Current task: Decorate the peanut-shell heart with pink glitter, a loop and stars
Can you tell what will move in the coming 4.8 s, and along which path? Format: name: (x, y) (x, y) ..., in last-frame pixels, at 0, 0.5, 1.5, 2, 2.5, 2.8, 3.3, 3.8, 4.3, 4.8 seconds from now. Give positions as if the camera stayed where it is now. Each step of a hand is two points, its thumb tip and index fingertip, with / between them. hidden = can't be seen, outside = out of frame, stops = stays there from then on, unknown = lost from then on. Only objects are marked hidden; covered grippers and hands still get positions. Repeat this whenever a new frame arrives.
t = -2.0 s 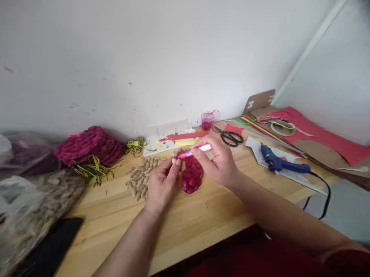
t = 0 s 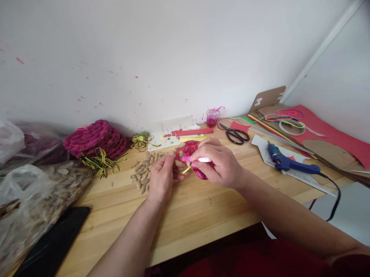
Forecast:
right hand: (192, 163)/(192, 163) (194, 160)/(194, 161) (192, 161)/(193, 163) (194, 158)/(194, 160) (196, 155)/(196, 157) (197, 155)/(196, 156) (198, 152)/(197, 154) (198, 153)/(197, 155) (195, 160)/(195, 160) (192, 160)/(192, 161)

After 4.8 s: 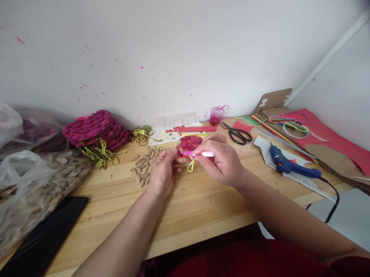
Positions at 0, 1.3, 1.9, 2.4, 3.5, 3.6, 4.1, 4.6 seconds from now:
pink peanut-shell ornament with yellow loop: (192, 148) (192, 150) (191, 149) (195, 155) (199, 163) stops
white and pink brush pen: (198, 154) (197, 159) (194, 160) (201, 151) (202, 149) (203, 147) (205, 147) (208, 143)
left hand: (181, 148)/(175, 156) (182, 148)/(173, 159) (183, 149)/(174, 160) (181, 150)/(176, 156) (182, 145)/(184, 156) (191, 154)/(188, 158) (190, 151)/(186, 162) (190, 153)/(185, 160)
right hand: (196, 156)/(196, 157) (193, 160)/(196, 163) (191, 162)/(193, 163) (201, 148)/(201, 151) (199, 148)/(200, 152) (201, 146)/(201, 149) (203, 146)/(204, 149) (207, 141)/(207, 144)

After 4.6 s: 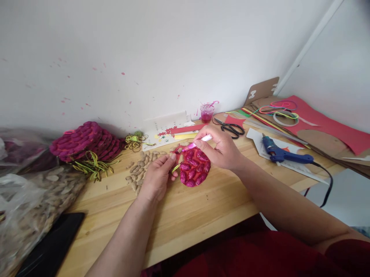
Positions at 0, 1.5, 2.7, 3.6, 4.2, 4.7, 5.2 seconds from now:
white and pink brush pen: (197, 143) (194, 144) (210, 104) (196, 137) (197, 141) (198, 141) (195, 146)
right hand: (196, 141)/(197, 144) (193, 143)/(193, 146) (205, 104)/(210, 106) (193, 133)/(196, 135) (197, 138)/(197, 140) (199, 138)/(199, 140) (195, 144)/(194, 146)

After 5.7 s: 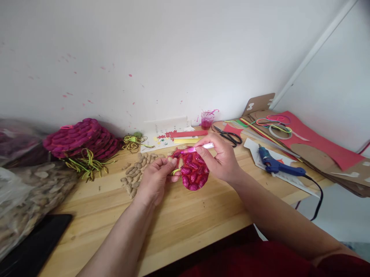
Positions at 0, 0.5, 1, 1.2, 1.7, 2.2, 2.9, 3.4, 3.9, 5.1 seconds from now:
white and pink brush pen: (197, 148) (197, 152) (199, 148) (196, 153) (199, 148) (197, 151) (201, 147) stops
right hand: (198, 147)/(197, 149) (197, 151)/(196, 152) (198, 148)/(197, 151) (196, 152)/(195, 154) (198, 148)/(197, 152) (197, 150)/(197, 154) (202, 144)/(203, 148) stops

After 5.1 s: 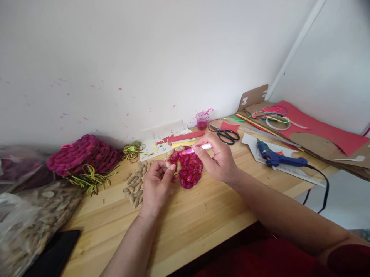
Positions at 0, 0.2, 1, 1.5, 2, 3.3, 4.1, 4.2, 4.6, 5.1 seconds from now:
pink peanut-shell ornament with yellow loop: (188, 167) (188, 165) (179, 160) (173, 162) (172, 162) (176, 160) (174, 164) (174, 164) (177, 162) (179, 163)
white and pink brush pen: (195, 149) (197, 147) (190, 144) (178, 148) (175, 148) (180, 144) (174, 155) (174, 154) (180, 143) (196, 126)
left hand: (178, 165)/(170, 168) (179, 165)/(171, 168) (172, 164)/(167, 167) (170, 163)/(165, 166) (167, 163)/(165, 165) (167, 163)/(163, 165) (167, 162)/(162, 166) (168, 162)/(163, 165) (167, 161)/(160, 165) (166, 160)/(159, 165)
right hand: (196, 148)/(197, 151) (198, 145)/(197, 146) (187, 142)/(189, 148) (173, 150)/(176, 154) (169, 150)/(173, 154) (178, 141)/(182, 145) (167, 155)/(171, 159) (168, 155)/(172, 157) (179, 142)/(181, 144) (192, 122)/(195, 126)

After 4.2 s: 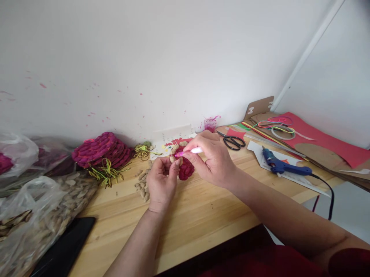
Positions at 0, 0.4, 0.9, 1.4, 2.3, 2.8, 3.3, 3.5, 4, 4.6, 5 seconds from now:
pink peanut-shell ornament with yellow loop: (184, 163) (188, 162) (189, 163) (190, 165) (190, 162) (191, 166) (191, 167) (191, 168) (191, 170) (192, 167) (193, 167)
white and pink brush pen: (189, 152) (194, 143) (208, 130) (214, 116) (216, 118) (197, 150) (195, 158) (195, 158) (196, 158) (200, 153) (200, 152)
left hand: (180, 160)/(174, 164) (179, 159)/(171, 164) (178, 159)/(170, 164) (179, 160)/(174, 162) (180, 159)/(173, 162) (182, 159)/(176, 162) (186, 160)/(181, 163) stops
right hand: (184, 153)/(187, 155) (193, 142)/(194, 145) (205, 126)/(207, 130) (212, 114)/(214, 117) (215, 114)/(217, 117) (195, 147)/(197, 149) (192, 157)/(193, 161) (193, 158)/(194, 161) (193, 155)/(196, 159) (196, 149)/(201, 152) (199, 145)/(203, 149)

